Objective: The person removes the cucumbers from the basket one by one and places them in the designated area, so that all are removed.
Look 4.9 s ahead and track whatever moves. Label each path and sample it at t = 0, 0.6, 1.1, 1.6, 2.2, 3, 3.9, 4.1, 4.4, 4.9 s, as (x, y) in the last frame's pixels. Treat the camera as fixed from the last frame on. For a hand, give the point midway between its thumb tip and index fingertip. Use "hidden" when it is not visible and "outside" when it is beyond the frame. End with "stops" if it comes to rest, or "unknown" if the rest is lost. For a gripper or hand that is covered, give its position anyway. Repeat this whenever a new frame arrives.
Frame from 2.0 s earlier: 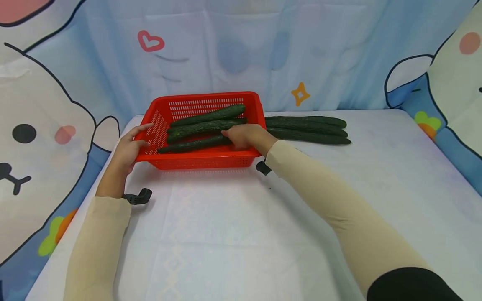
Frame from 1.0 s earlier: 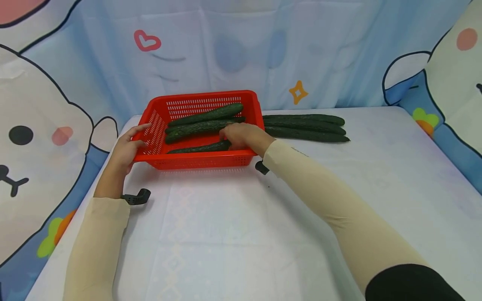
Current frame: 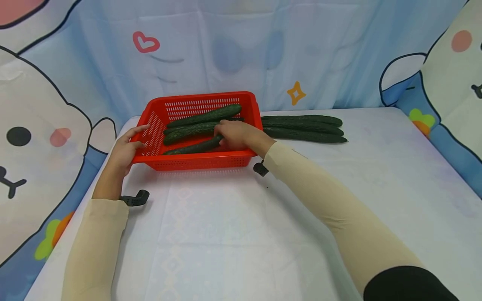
long curved dark green cucumber: (200, 147) (196, 144) (196, 140) (198, 131) (202, 122) (276, 117) (315, 113) (313, 110) (298, 116) (294, 109)
right hand: (231, 142) (225, 137) (224, 134) (226, 126) (237, 119) (317, 119) (357, 114) (353, 113) (336, 120) (343, 117)

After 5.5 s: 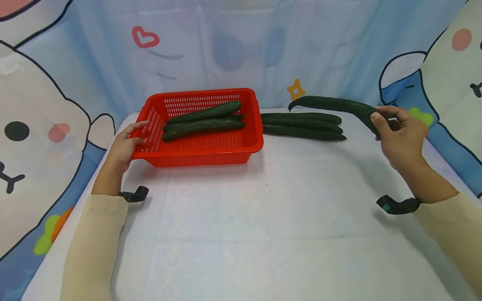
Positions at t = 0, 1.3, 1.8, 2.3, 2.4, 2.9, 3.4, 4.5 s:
long curved dark green cucumber: (341, 105) (297, 137) (300, 140) stops
right hand: (382, 115) (328, 134) (328, 137) (328, 138) (329, 137) (324, 113) (265, 125) (230, 127)

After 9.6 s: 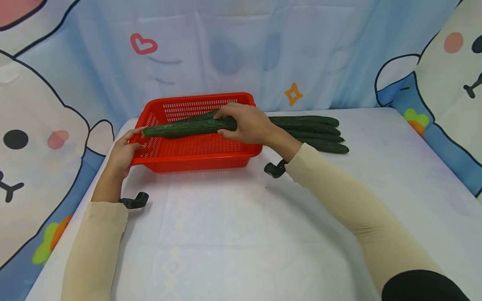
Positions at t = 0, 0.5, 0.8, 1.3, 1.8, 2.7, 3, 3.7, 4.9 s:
bumpy green cucumber: (191, 128) (230, 151) (262, 170) (300, 176) (302, 155) (297, 149) (297, 150) (315, 151) (315, 151)
right hand: (232, 128) (271, 150) (300, 167) (336, 175) (334, 159) (321, 151) (322, 152) (317, 130) (242, 125)

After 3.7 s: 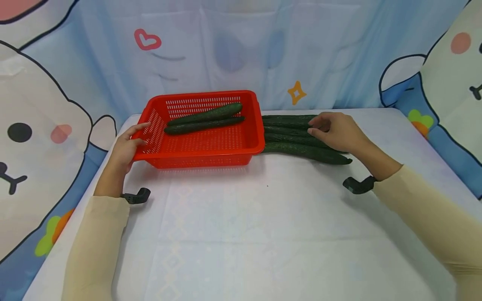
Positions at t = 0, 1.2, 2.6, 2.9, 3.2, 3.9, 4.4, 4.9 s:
thick tapered green cucumber: (207, 115) (205, 115) (205, 127) (204, 128) (202, 133) (203, 133) (203, 130) (203, 129)
right hand: (320, 129) (244, 123) (244, 132) (242, 131) (240, 135) (244, 136) (235, 130) (234, 128)

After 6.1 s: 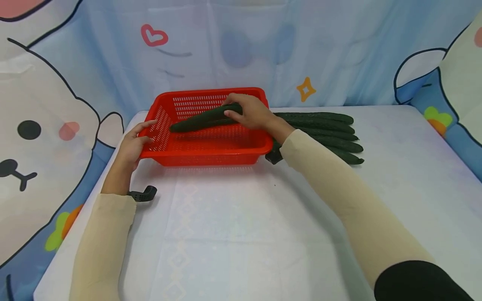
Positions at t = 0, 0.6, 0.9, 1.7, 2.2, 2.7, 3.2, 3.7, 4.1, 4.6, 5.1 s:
thick tapered green cucumber: (211, 117) (218, 116) (239, 120) (316, 168) (322, 161) (313, 159) (313, 160) (312, 160) (312, 160) (305, 160) (305, 160)
right hand: (238, 113) (252, 113) (280, 121) (353, 164) (358, 160) (346, 159) (346, 161) (345, 162) (344, 161) (315, 145) (252, 125)

